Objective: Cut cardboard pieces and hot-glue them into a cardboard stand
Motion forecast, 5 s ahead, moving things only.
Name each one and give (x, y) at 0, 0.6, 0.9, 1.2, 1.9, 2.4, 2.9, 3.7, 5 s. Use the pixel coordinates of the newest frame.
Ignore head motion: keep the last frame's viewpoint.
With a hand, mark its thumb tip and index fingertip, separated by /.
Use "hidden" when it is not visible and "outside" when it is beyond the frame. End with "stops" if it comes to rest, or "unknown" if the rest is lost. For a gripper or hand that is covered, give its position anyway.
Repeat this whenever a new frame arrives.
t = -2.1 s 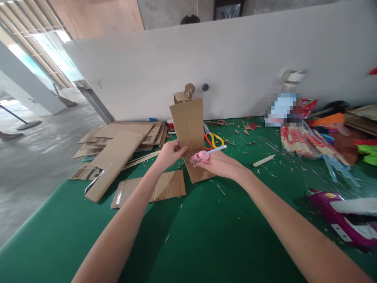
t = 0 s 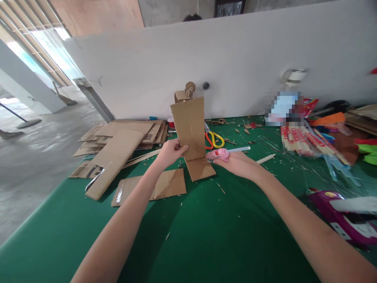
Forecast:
pink hot glue gun: (220, 154) (220, 154) (218, 153) (210, 156) (198, 156) (203, 156) (212, 153) (218, 154) (228, 151)
right hand: (215, 160)/(207, 158) (215, 160)/(208, 158) (214, 160)/(207, 159) (206, 162)/(201, 163) (196, 164)/(193, 165) (201, 164)/(196, 164) (209, 160)/(206, 162) (214, 161)/(209, 160) (236, 170)/(245, 173)

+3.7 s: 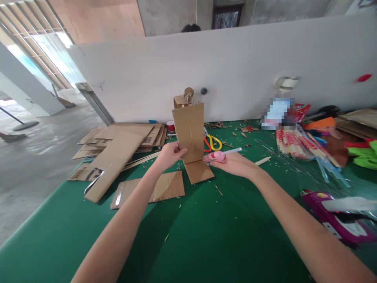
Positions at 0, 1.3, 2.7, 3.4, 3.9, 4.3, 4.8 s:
pink hot glue gun: (216, 156) (226, 154) stops
rectangular cardboard panel: (153, 189) (153, 189) (153, 189) (154, 199) (159, 209) (158, 219) (193, 194)
right hand: (213, 164)/(207, 162) (233, 173)/(242, 175) (203, 171)/(202, 172) (183, 200)/(183, 190) (178, 218)/(179, 197) (173, 242)/(174, 204) (227, 211)/(209, 187)

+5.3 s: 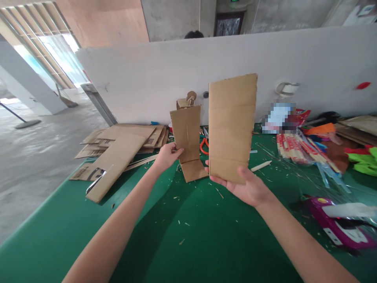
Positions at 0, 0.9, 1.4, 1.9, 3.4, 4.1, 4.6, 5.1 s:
rectangular cardboard panel: (232, 128) (203, 139) stops
left hand: (184, 150)/(184, 149) (181, 153)/(181, 149) (179, 155)/(180, 152) (180, 156)/(180, 154) (184, 155)/(184, 152) (178, 141)/(177, 130) (172, 125)/(171, 121) (182, 138)/(181, 130)
right hand: (227, 163)/(212, 153) (201, 165)/(198, 160) (202, 167)/(198, 162) (202, 167)/(197, 161) (201, 168)/(200, 170) stops

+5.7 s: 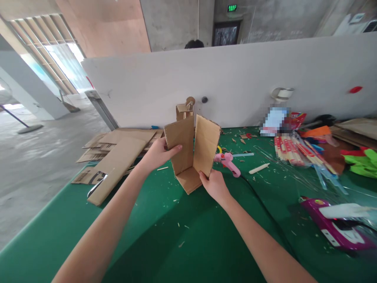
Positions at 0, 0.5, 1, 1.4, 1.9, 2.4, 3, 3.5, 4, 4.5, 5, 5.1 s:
left hand: (182, 146)/(181, 142) (183, 146)/(182, 144) (182, 155)/(180, 152) (158, 180)/(155, 182) unknown

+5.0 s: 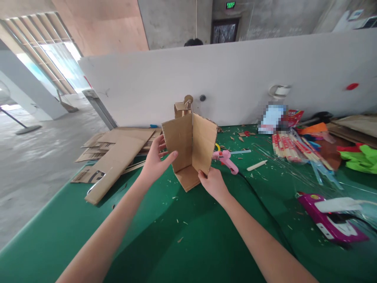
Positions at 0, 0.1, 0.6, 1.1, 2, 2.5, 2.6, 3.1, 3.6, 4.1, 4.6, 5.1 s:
L-shaped cardboard stand: (180, 149) (180, 148) (181, 150) (180, 150) (167, 149) (166, 151) stops
pink hot glue gun: (224, 157) (224, 157) (224, 157) (224, 157) (224, 157) (224, 157) (224, 157) (222, 153) (226, 139) (192, 134) stops
rectangular cardboard panel: (204, 144) (204, 144) (222, 139) (201, 135) (189, 157) (190, 160) (184, 159) stops
left hand: (176, 152)/(167, 135) (181, 142)/(172, 128) (180, 134)/(179, 131) (180, 133)/(178, 130) (167, 131)/(165, 126) (167, 132)/(164, 128) (167, 132)/(163, 128) (166, 134)/(163, 129) (164, 132)/(163, 130) stops
right hand: (200, 171)/(198, 172) (200, 171)/(198, 172) (204, 167)/(202, 168) (208, 165)/(210, 157) (199, 173)/(195, 165) (203, 172)/(203, 171) (208, 173)/(215, 179) (222, 158)/(237, 155) (222, 148)/(224, 142) (193, 145)/(202, 151) (192, 144)/(199, 149) (193, 146)/(198, 150)

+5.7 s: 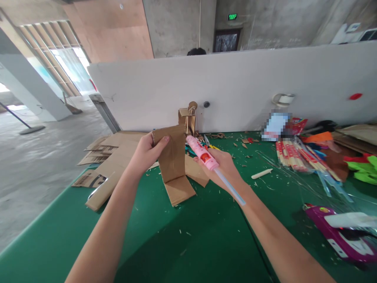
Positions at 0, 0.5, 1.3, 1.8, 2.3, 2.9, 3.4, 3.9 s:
pink hot glue gun: (202, 154) (203, 160) (203, 163) (201, 167) (201, 171) (200, 175) (199, 179) (198, 183)
right hand: (201, 161)/(206, 164) (201, 166)/(208, 170) (200, 170)/(209, 174) (200, 174)/(198, 173) (200, 177)/(203, 179) (197, 178)/(200, 181) (198, 182)/(203, 185) (198, 186)/(195, 186)

